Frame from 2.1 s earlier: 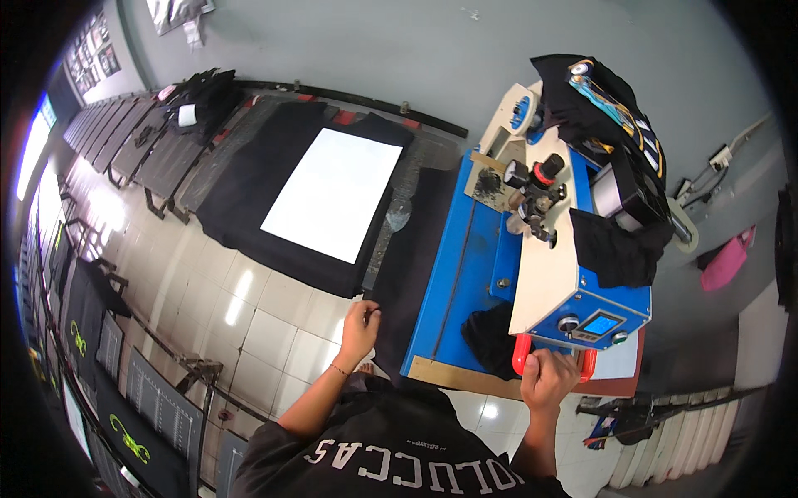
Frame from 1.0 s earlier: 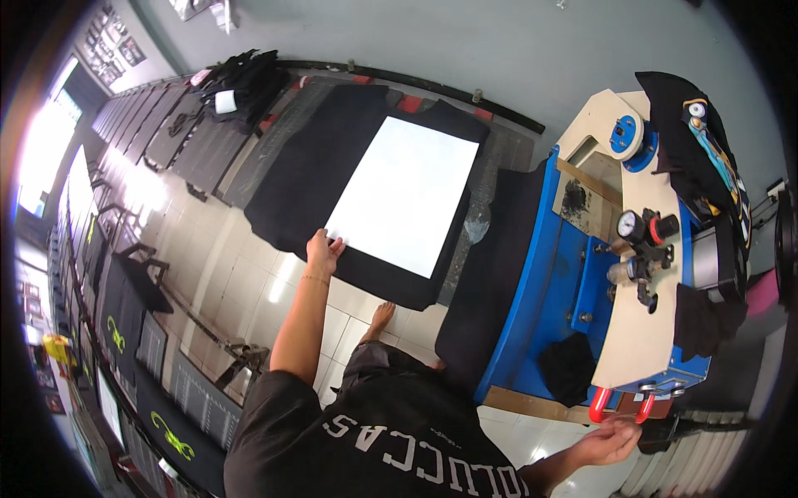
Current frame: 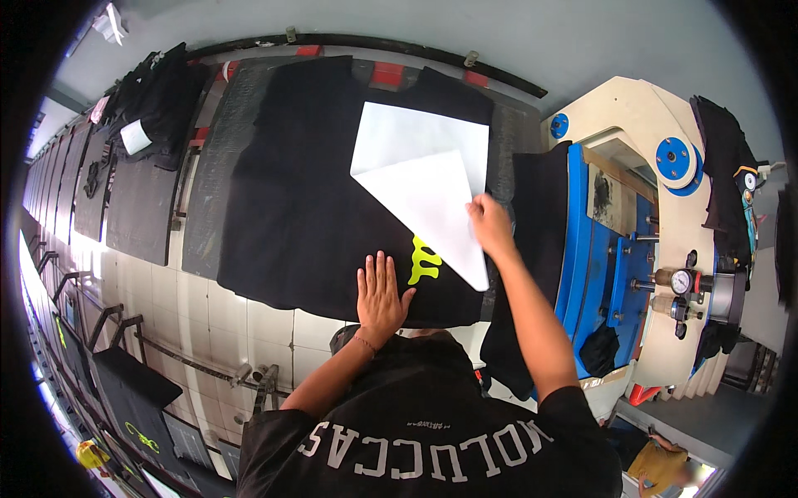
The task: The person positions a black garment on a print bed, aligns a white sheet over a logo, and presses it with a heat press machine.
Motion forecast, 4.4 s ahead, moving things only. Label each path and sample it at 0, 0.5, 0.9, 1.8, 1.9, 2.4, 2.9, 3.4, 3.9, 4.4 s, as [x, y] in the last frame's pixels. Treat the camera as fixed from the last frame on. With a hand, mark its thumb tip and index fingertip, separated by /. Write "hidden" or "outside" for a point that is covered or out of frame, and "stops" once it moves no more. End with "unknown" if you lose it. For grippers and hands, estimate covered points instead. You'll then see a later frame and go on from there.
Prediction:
blue and cream heat press head with red handle: [648, 268] [648, 268] [648, 268] [648, 268] [648, 268] [648, 268] [648, 268] [648, 268] [624, 302] [645, 302]
white paper sheet: [424, 181] [469, 106] [517, 54] [616, 429] [610, 456] [575, 465] [450, 491] [474, 489] hidden hidden
black garment with neon yellow logo: [539, 230] [539, 230] [539, 230] [539, 230] [539, 230] [539, 230] [539, 230] [539, 230] [539, 230] [563, 305]
left hand: [411, 289]/[387, 258] [413, 292]/[390, 263] [418, 284]/[397, 252] [461, 103]/[465, 98] [459, 101]/[463, 95] [477, 113]/[475, 98] [507, 206]/[512, 181] [493, 297]/[497, 279] [464, 319]/[448, 308] [477, 349]/[476, 344]
right hand: [469, 203]/[474, 206] [527, 54]/[527, 57] outside/[608, 0] unknown

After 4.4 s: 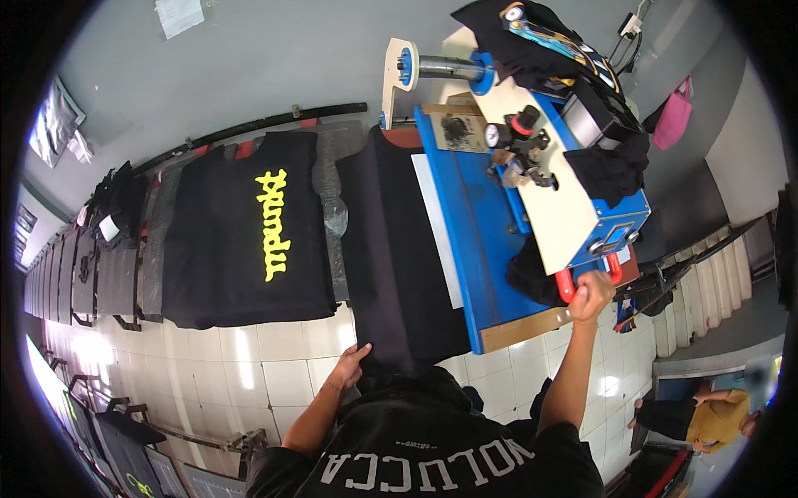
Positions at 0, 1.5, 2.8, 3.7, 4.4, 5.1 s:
blue and cream heat press head with red handle: [530, 218] [611, 190] stops
white paper sheet: [438, 230] [483, 220] hidden [244, 218] [253, 224] [273, 219]
black garment with neon yellow logo: [397, 255] [428, 257] [189, 204] [191, 261] [211, 251] [246, 241]
left hand: [369, 344]/[373, 343] [331, 338]/[339, 335] [82, 160]/[90, 154] [159, 308]/[164, 317] [169, 325]/[171, 336] [173, 329]/[174, 336]
right hand: [579, 282]/[580, 285] [553, 303]/[541, 311] [325, 5]/[325, 14] [329, 297]/[335, 307] [332, 320]/[338, 328] [332, 326]/[337, 330]

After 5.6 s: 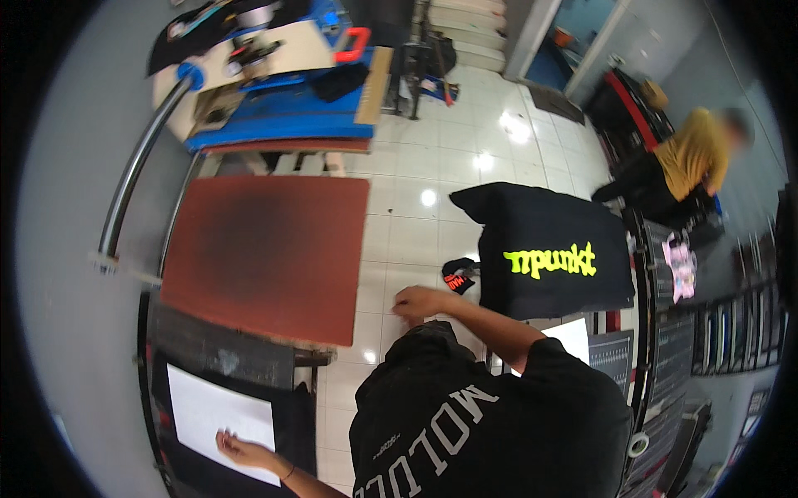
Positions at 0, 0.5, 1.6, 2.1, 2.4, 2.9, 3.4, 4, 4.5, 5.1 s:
black garment with neon yellow logo: [551, 249] [551, 249] [555, 247] [554, 232] [548, 232] [510, 184] [211, 237] [218, 261] [255, 278] [257, 262]
left hand: [228, 442]/[225, 436] [481, 285]/[481, 280] [485, 315]/[484, 311] [455, 258]/[460, 274] [444, 205]/[464, 216] [318, 223]/[325, 201] [52, 364]/[59, 355] [248, 433]/[244, 426] [329, 406]/[328, 397] [323, 411]/[312, 418]
right hand: [393, 313]/[399, 316] [564, 307]/[568, 306] [516, 309]/[509, 312] [514, 277]/[510, 274] [558, 253]/[554, 243] [691, 134]/[686, 106] outside/[202, 3] [293, 125]/[300, 131] [330, 174]/[338, 174] [384, 170]/[385, 163]

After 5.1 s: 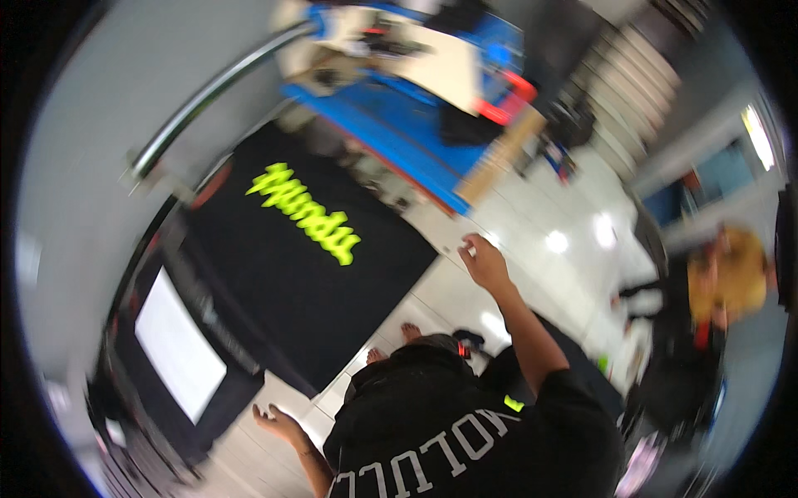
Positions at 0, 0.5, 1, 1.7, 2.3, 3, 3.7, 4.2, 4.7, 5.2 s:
white paper sheet: [486, 496] [486, 496] [464, 492] [532, 373] [419, 185] [297, 227] [317, 213] [351, 167] hidden hidden
left hand: [268, 407]/[255, 404] [333, 295]/[339, 293] [412, 340]/[414, 341] [400, 318]/[451, 302] [386, 302]/[391, 253] [270, 268]/[269, 274] [288, 265]/[285, 272] [348, 243]/[349, 246] [371, 246]/[373, 249] [297, 301]/[295, 301]
right hand: [462, 251]/[467, 243] [524, 433]/[524, 439] [506, 483]/[509, 483] [563, 275]/[566, 262] [490, 42]/[470, 28] [500, 98]/[502, 92] [474, 127]/[490, 117] [519, 85]/[519, 61] stops

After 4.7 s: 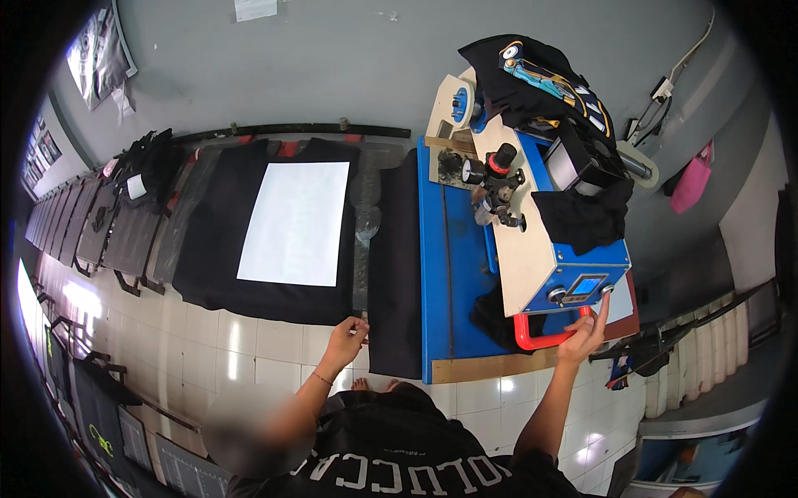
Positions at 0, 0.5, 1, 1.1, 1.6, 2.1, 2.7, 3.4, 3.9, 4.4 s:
blue and cream heat press head with red handle: [511, 243] [514, 239] [502, 223] stops
white paper sheet: [294, 224] [294, 224] [294, 224] [294, 221] [313, 222] [369, 185] [371, 101] [606, 338] outside outside
left hand: [366, 325]/[367, 328] [287, 301]/[287, 299] [239, 282]/[245, 283] [241, 281]/[246, 281] [281, 280]/[269, 257] [292, 284]/[282, 262] [325, 198]/[321, 180] [338, 176]/[336, 162] [345, 237]/[345, 217] [341, 282]/[340, 260]
right hand: [591, 319]/[609, 291] [592, 320]/[608, 298] [321, 304]/[322, 290] [283, 288]/[286, 272] [314, 238]/[321, 242] [381, 128]/[387, 130] [371, 37]/[379, 35] [693, 469]/[700, 467] outside outside

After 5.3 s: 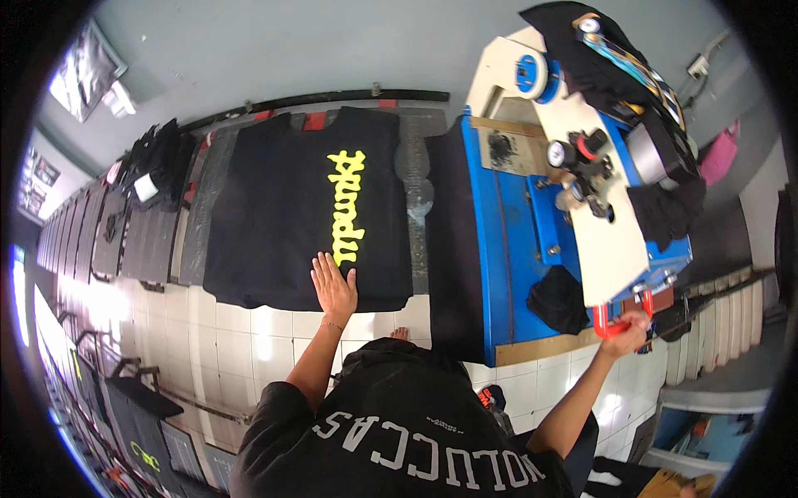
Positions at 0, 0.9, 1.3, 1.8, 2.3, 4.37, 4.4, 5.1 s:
blue and cream heat press head with red handle: [580, 224] [579, 205] [570, 210] [573, 200] [572, 206] [555, 209] stops
black garment with neon yellow logo: [309, 209] [309, 209] [303, 225] [300, 228] [301, 235] [258, 217] [259, 219] [255, 224]
left hand: [352, 271]/[326, 255] [394, 295]/[381, 267] [244, 298]/[263, 290] [269, 302]/[279, 288] [260, 317]/[260, 310] [183, 257]/[188, 259] stops
right hand: [641, 321]/[623, 320] [647, 318]/[633, 318] [651, 310]/[632, 313] [652, 304]/[635, 309] [652, 307]/[637, 311] [418, 257]/[426, 257] [415, 261]/[426, 260] [403, 246]/[408, 238]

